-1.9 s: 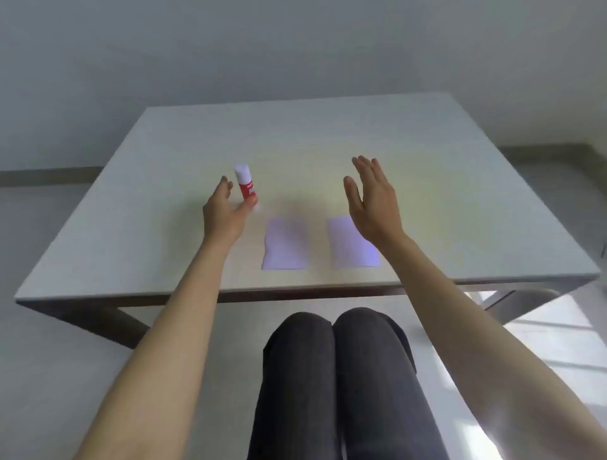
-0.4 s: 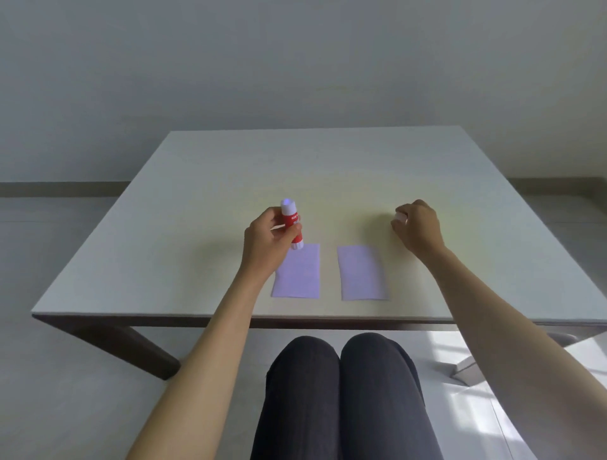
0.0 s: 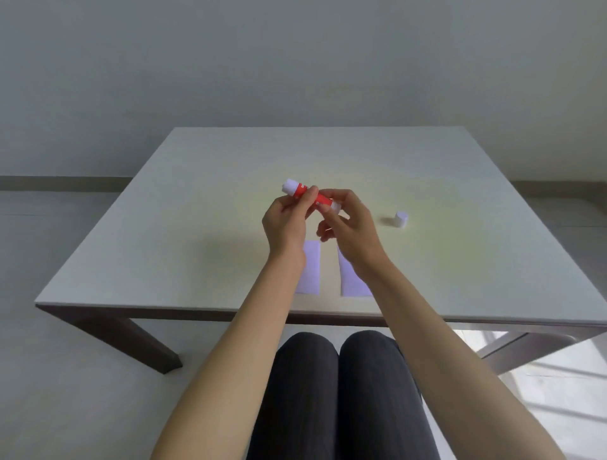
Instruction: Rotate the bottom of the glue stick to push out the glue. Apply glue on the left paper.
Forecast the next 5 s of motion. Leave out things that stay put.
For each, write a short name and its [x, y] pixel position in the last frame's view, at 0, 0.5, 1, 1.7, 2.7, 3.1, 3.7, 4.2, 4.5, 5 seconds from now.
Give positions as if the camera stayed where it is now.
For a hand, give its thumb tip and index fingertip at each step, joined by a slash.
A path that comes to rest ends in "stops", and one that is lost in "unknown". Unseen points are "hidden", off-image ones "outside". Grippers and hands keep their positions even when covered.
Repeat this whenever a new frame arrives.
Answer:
red and white glue stick: [312, 196] [309, 198] [314, 201] [322, 198] [356, 223] [312, 244] [305, 266] [330, 260] [333, 265] [304, 261]
left hand: [316, 191]/[310, 198] [309, 193]/[316, 189] [314, 187]/[317, 187] [321, 190]/[326, 182] [284, 262]/[289, 233] [289, 278]/[275, 214] [288, 277]/[277, 217] stops
right hand: [321, 205]/[318, 197] [331, 198]/[323, 209] [341, 192]/[323, 229] [342, 203]/[333, 229] [359, 216]/[361, 219] [301, 241]/[302, 235] [294, 266]/[297, 265] [325, 259]/[322, 264] [330, 262]/[326, 268] [294, 261]/[294, 256]

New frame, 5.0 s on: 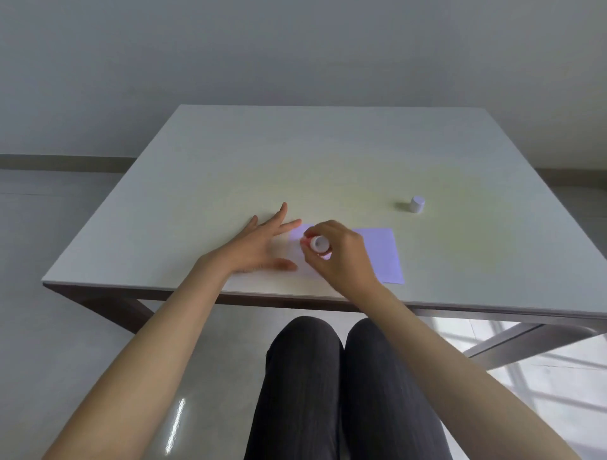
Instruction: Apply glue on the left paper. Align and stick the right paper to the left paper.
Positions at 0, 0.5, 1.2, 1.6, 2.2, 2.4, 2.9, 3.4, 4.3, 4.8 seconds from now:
red and white glue stick: [316, 245] [353, 208] [335, 213] [324, 206] [277, 179] stops
paper slip with printed side: [303, 251] [303, 251] [303, 251] [303, 251] [306, 243] [304, 254] [343, 209] [366, 217] [379, 249] [376, 255]
left hand: [299, 263]/[289, 202] [295, 263]/[293, 208] [306, 257]/[309, 221] [321, 208]/[324, 193] [276, 179]/[276, 190] [276, 184]/[274, 187] [259, 181]/[256, 184] [340, 225]/[332, 221] [359, 252]/[348, 243] [360, 256]/[357, 232]
right hand: [306, 245]/[306, 239] [354, 207]/[352, 204] [341, 216]/[334, 216] [328, 210]/[321, 209] [282, 303]/[297, 276] [295, 304]/[305, 297] [377, 228]/[382, 234] [388, 238]/[382, 240] [398, 257]/[404, 266] [401, 261]/[401, 257]

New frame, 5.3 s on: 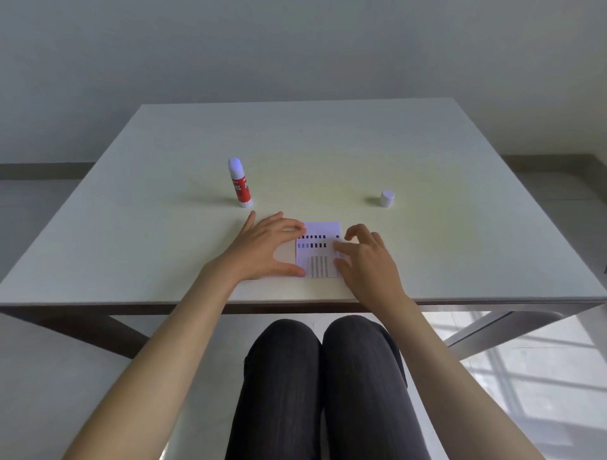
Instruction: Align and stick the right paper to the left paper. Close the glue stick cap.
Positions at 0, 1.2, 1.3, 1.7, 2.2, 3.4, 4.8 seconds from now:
red and white glue stick: [241, 184] [241, 184] [241, 184] [241, 184] [241, 184] [297, 184] [281, 198]
left hand: [306, 270]/[305, 227] [306, 271]/[303, 222] [305, 271]/[303, 222] [305, 270]/[303, 222] [305, 270]/[302, 221] [303, 182]/[308, 171] [296, 192]/[290, 199]
right hand: [338, 251]/[335, 238] [317, 263]/[324, 221] [301, 289]/[306, 237] [303, 292]/[304, 242] [305, 272]/[312, 226] [320, 196]/[294, 219] [329, 210]/[351, 170]

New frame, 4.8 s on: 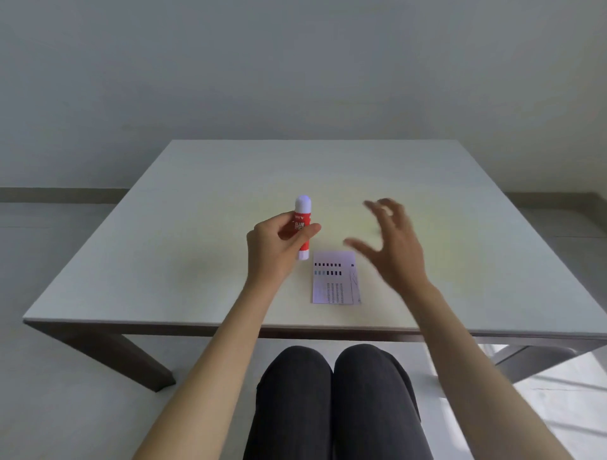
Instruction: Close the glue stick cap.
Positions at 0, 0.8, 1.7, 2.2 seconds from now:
red and white glue stick: [303, 228] [305, 239] [303, 245] [288, 230]
small white glue cap: hidden [338, 225] [321, 240] [287, 214]
left hand: [318, 223]/[312, 229] [320, 245]/[310, 229] [317, 252]/[308, 235] [299, 231]/[281, 228]
right hand: [346, 240]/[366, 204] [335, 227]/[335, 211] [316, 222]/[338, 246] [358, 232]/[351, 252]

